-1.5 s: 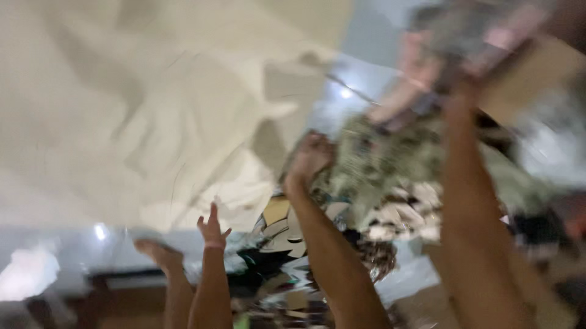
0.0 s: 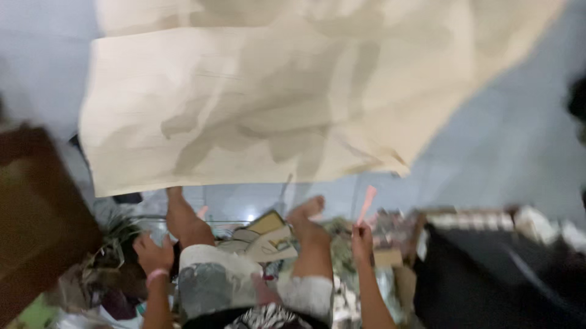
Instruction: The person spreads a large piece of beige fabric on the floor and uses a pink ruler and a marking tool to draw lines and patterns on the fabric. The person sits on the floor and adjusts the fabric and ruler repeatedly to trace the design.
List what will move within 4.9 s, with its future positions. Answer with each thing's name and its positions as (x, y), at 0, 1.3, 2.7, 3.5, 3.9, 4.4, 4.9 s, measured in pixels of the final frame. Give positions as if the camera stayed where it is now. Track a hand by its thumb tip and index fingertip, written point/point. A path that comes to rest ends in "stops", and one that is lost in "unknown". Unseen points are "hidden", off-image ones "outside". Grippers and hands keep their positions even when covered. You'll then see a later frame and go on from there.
pink tapered ruler template: (366, 205) outside outside outside outside outside outside
left hand: (169, 232)/(147, 227) outside outside outside outside outside outside
right hand: (355, 217)/(356, 219) outside unknown

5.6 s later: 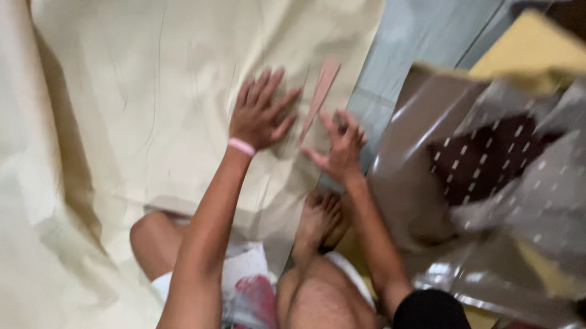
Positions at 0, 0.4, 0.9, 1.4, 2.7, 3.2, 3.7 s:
pink tapered ruler template: (320, 97) (318, 104) (325, 108) (318, 96) (311, 104) stops
thin marking tool: hidden (349, 154) (332, 145) (322, 134) (318, 133) stops
left hand: (295, 118)/(298, 91) (310, 138)/(305, 119) (300, 126)/(293, 96) (296, 136)/(310, 87) (294, 137)/(304, 85) (295, 133)/(306, 90) (292, 133)/(303, 90)
right hand: (303, 156)/(320, 120) (329, 151)/(341, 134) (306, 157)/(330, 125) (299, 148)/(317, 115) (296, 146)/(311, 114) stops

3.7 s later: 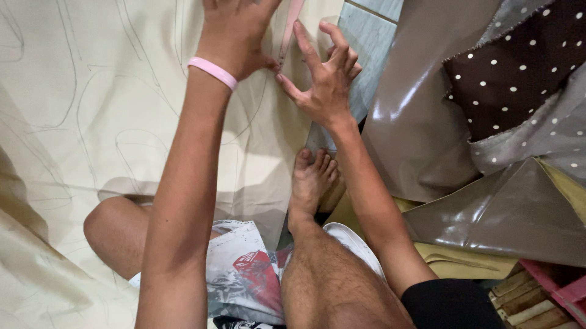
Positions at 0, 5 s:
pink tapered ruler template: (292, 18) (311, 38)
right hand: (279, 82)/(296, 32) (298, 91)/(322, 43)

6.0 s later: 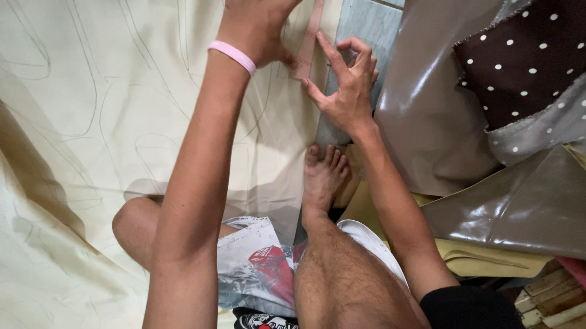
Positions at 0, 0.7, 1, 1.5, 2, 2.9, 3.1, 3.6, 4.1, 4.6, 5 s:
pink tapered ruler template: (312, 32) (312, 30) (311, 30) (311, 26) (317, 6) (317, 13) (317, 10) stops
thin marking tool: hidden (304, 64) (327, 36) (304, 58) (304, 70) (303, 89) (313, 85) outside outside outside outside
left hand: (296, 64)/(300, 1) (333, 41)/(335, 4) (308, 67)/(336, 25) (333, 51)/(332, 18) (345, 17)/(338, 4) (292, 61)/outside (291, 56)/outside (300, 35)/(310, 25) (302, 37)/(316, 31) (295, 36)/(314, 31) (299, 37)/(315, 26)
right hand: (306, 87)/(321, 40) (307, 74)/(301, 68) (328, 51)/(314, 44) (320, 75)/(301, 68) outside (323, 100)/(312, 97) (332, 92)/(320, 92) outside outside outside outside

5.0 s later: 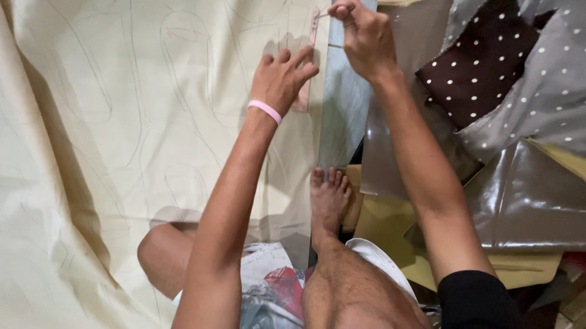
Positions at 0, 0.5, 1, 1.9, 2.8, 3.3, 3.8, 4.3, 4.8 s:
pink tapered ruler template: (309, 59) (295, 108) (290, 141) (285, 150) (284, 149) (288, 134) stops
thin marking tool: (328, 14) hidden hidden hidden hidden hidden hidden hidden (292, 127)
left hand: (298, 81)/(310, 71) (292, 121)/(281, 118) (279, 180)/(282, 138) (276, 188)/(279, 143) (276, 189)/(279, 141) (297, 152)/(289, 132) (343, 181)/(340, 161) (304, 178)/(309, 148) (305, 149)/(300, 137)
right hand: (342, 2)/(335, 7) (346, 134)/(340, 135) (291, 175)/(301, 138) (281, 193)/(290, 150) (281, 193)/(289, 147) (305, 148)/(317, 128) (280, 198)/(273, 191) (290, 171)/(285, 169) (303, 127)/(297, 125)

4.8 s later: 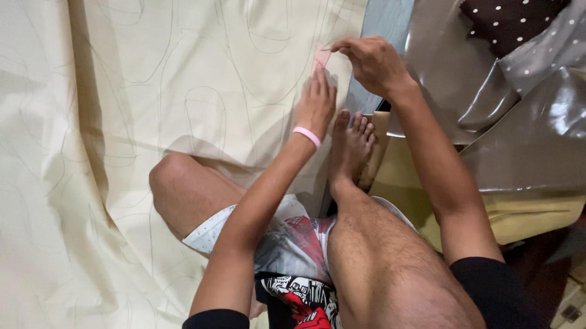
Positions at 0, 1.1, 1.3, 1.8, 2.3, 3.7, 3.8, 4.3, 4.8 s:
pink tapered ruler template: (317, 73) (312, 85) (312, 85) (311, 85) (312, 86) (326, 95) stops
thin marking tool: (331, 49) (306, 137) (307, 135) (310, 127) (313, 120) hidden hidden hidden hidden
left hand: (329, 95)/(326, 82) (299, 125)/(312, 79) (299, 127)/(311, 81) (299, 130)/(309, 83) (298, 129)/(311, 84) (305, 127)/(327, 83) (305, 128)/(327, 81) (305, 129)/(328, 79) (306, 127)/(323, 82)
right hand: (343, 50)/(337, 47) (320, 146)/(311, 143) (322, 143)/(312, 139) (325, 133)/(317, 128) (327, 125)/(319, 120) (322, 142)/(330, 102) stops

